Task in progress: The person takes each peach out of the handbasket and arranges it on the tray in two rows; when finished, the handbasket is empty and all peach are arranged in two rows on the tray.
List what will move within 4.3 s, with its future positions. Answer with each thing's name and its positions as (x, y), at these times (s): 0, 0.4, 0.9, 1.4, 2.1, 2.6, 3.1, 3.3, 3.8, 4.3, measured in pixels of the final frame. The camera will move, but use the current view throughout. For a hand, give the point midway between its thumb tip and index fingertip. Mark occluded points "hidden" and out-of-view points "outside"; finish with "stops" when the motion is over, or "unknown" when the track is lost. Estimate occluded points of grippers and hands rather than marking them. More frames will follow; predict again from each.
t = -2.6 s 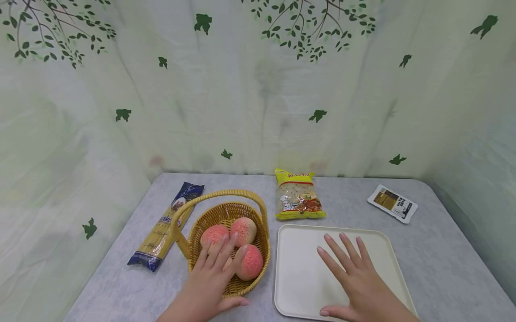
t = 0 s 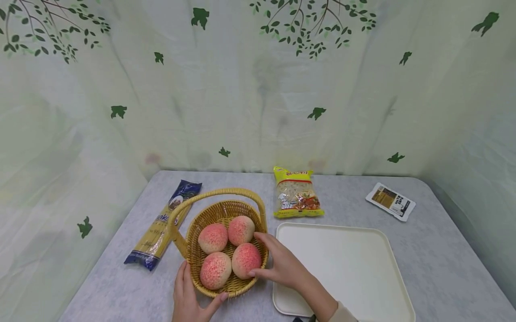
pink and cream peach: (246, 261) (246, 261) (246, 261) (247, 261) (245, 262) (251, 254) (300, 238) (307, 240) stops
right hand: (244, 252) (240, 253) (237, 254) (234, 258) (233, 257) (240, 254) (289, 237) (296, 237) (296, 237) (291, 231)

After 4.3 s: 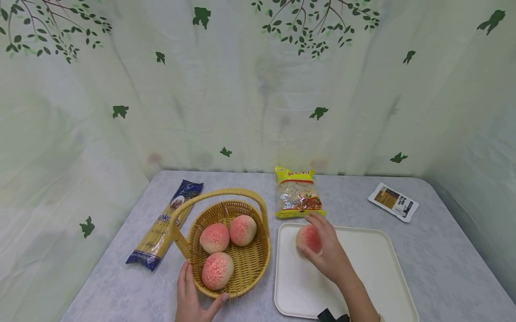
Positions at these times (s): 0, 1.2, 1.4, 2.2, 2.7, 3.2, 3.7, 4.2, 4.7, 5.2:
pink and cream peach: (218, 271) (218, 271) (218, 271) (218, 271) (218, 271) (217, 272) (219, 269) (267, 250) (341, 240) (352, 243)
right hand: (293, 232) (228, 248) (224, 248) (212, 252) (208, 260) (205, 265) (208, 265) (257, 248) (330, 236) (343, 238)

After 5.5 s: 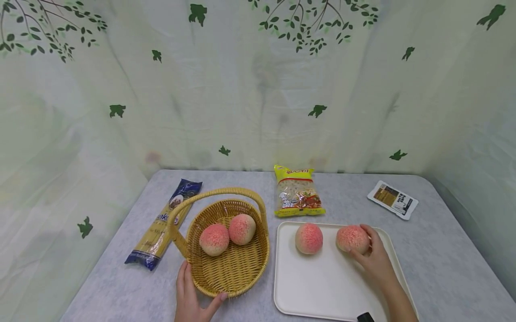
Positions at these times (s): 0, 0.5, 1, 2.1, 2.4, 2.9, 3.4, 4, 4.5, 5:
pink and cream peach: (242, 229) (242, 229) (242, 229) (242, 229) (242, 229) (240, 230) (240, 229) (237, 236) (233, 237) (282, 258)
right hand: (346, 236) (340, 227) (273, 247) (233, 235) unknown

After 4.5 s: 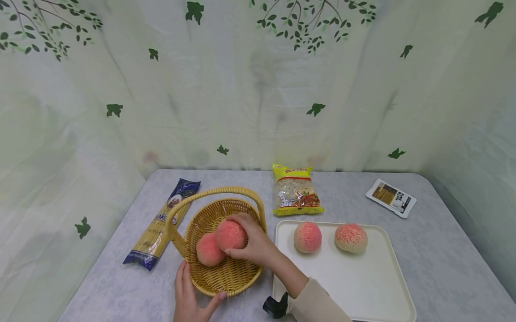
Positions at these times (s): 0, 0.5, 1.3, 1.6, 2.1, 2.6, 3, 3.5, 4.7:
pink and cream peach: (231, 236) (281, 258) (310, 283) (312, 282) (308, 280) stops
pink and cream peach: (210, 250) (210, 250) (210, 250) (210, 250) (210, 250) (210, 250) (210, 250) (210, 250) (221, 246)
right hand: (218, 233) (271, 256) (299, 281) (300, 283) (299, 278) (277, 277) (240, 263) (225, 247) (210, 239)

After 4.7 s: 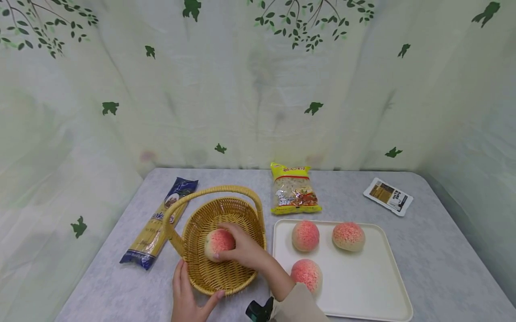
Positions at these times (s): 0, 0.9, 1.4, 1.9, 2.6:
pink and cream peach: (219, 245) (217, 251) (228, 243) (314, 251) (359, 281)
right hand: (207, 238) (203, 246) (219, 240) (304, 247) (345, 274)

